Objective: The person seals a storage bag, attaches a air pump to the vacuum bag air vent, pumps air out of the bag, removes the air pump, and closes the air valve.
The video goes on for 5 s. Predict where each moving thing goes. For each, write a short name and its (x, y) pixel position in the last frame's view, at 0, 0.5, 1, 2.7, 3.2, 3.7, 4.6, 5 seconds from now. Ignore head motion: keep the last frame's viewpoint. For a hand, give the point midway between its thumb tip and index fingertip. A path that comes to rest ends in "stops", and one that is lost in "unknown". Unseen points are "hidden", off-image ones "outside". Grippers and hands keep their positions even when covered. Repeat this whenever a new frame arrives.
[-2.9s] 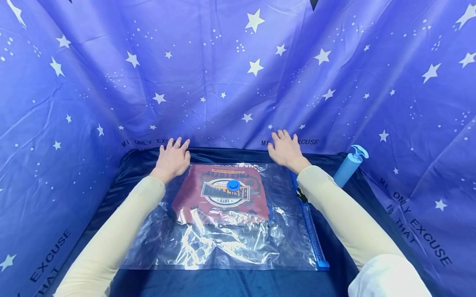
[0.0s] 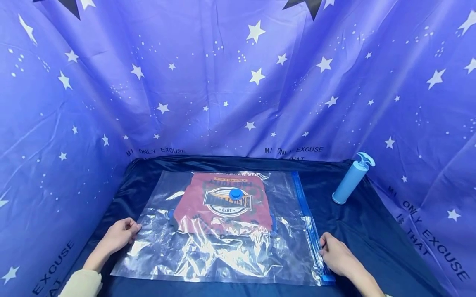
clear vacuum storage bag with red shirt: (227, 219) (223, 217) (221, 216) (213, 212) stops
small blue zipper slider clip: (328, 279) (323, 274) (319, 273) (306, 269) (304, 271) (305, 269) (303, 260) (296, 254)
left hand: (143, 228) (140, 231) (137, 232) (129, 228) (126, 232) (131, 215) (271, 265) (298, 271)
right hand: (327, 250) (320, 249) (321, 251) (308, 251) (309, 257) (309, 258) (305, 250) (301, 250)

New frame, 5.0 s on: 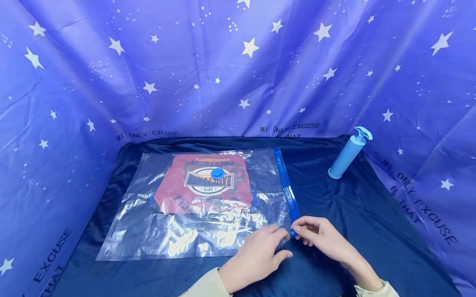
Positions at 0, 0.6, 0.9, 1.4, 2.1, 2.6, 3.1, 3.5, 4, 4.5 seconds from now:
small blue zipper slider clip: (295, 233) (289, 220) (288, 215) (290, 204) (284, 188) (284, 190) (284, 194) (285, 194) (286, 193) (290, 191)
left hand: (297, 249) (292, 228) (291, 222) (290, 207) (282, 194) (281, 192) (280, 190) (283, 193) (283, 192) (282, 188)
right hand: (300, 229) (294, 221) (293, 216) (292, 206) (287, 190) (288, 191) (291, 195) (290, 195) (292, 196) (294, 194)

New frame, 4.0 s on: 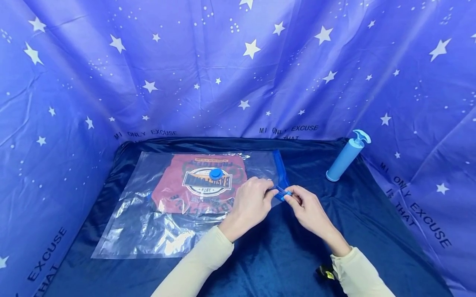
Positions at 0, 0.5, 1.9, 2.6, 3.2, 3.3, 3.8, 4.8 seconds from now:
small blue zipper slider clip: (285, 195) (288, 193) (285, 180) (284, 180) stops
left hand: (282, 193) (281, 189) (274, 172) (264, 180) stops
right hand: (291, 197) (293, 195) (291, 181) (288, 182) stops

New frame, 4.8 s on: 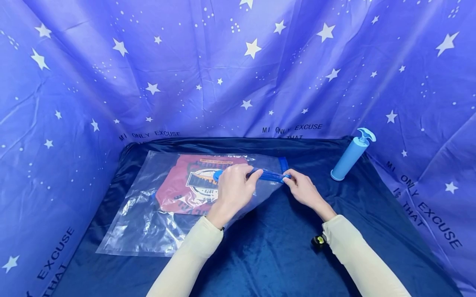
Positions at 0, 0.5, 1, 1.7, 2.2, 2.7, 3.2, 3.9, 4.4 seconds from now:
small blue zipper slider clip: (286, 177) (285, 177) (283, 174) (285, 166) (285, 163) (285, 159) (286, 159) (286, 149) (286, 149)
left hand: (262, 178) (261, 179) (261, 180) (256, 180) (254, 179) (250, 176) (251, 170) (283, 185) (306, 218)
right hand: (290, 178) (292, 178) (291, 175) (291, 167) (291, 165) (290, 161) (291, 162) (296, 164) (296, 175)

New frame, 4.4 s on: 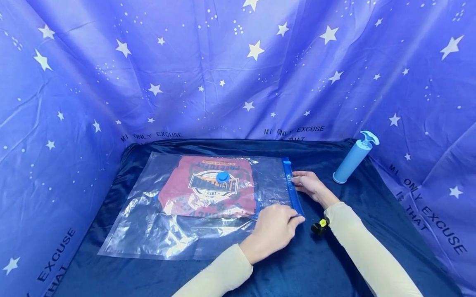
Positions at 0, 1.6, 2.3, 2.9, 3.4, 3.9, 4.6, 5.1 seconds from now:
clear vacuum storage bag with red shirt: (210, 201) (214, 203) (223, 199) (231, 197) stops
round blue valve cap: (222, 177) (222, 177) (222, 177) (222, 177) (222, 177) (222, 177) (222, 177) (234, 162)
left hand: (308, 221) (143, 184) (153, 182) (163, 184) stops
right hand: (298, 178) (299, 191) (308, 182) (316, 179) (316, 179) (319, 172) (256, 166) (243, 172)

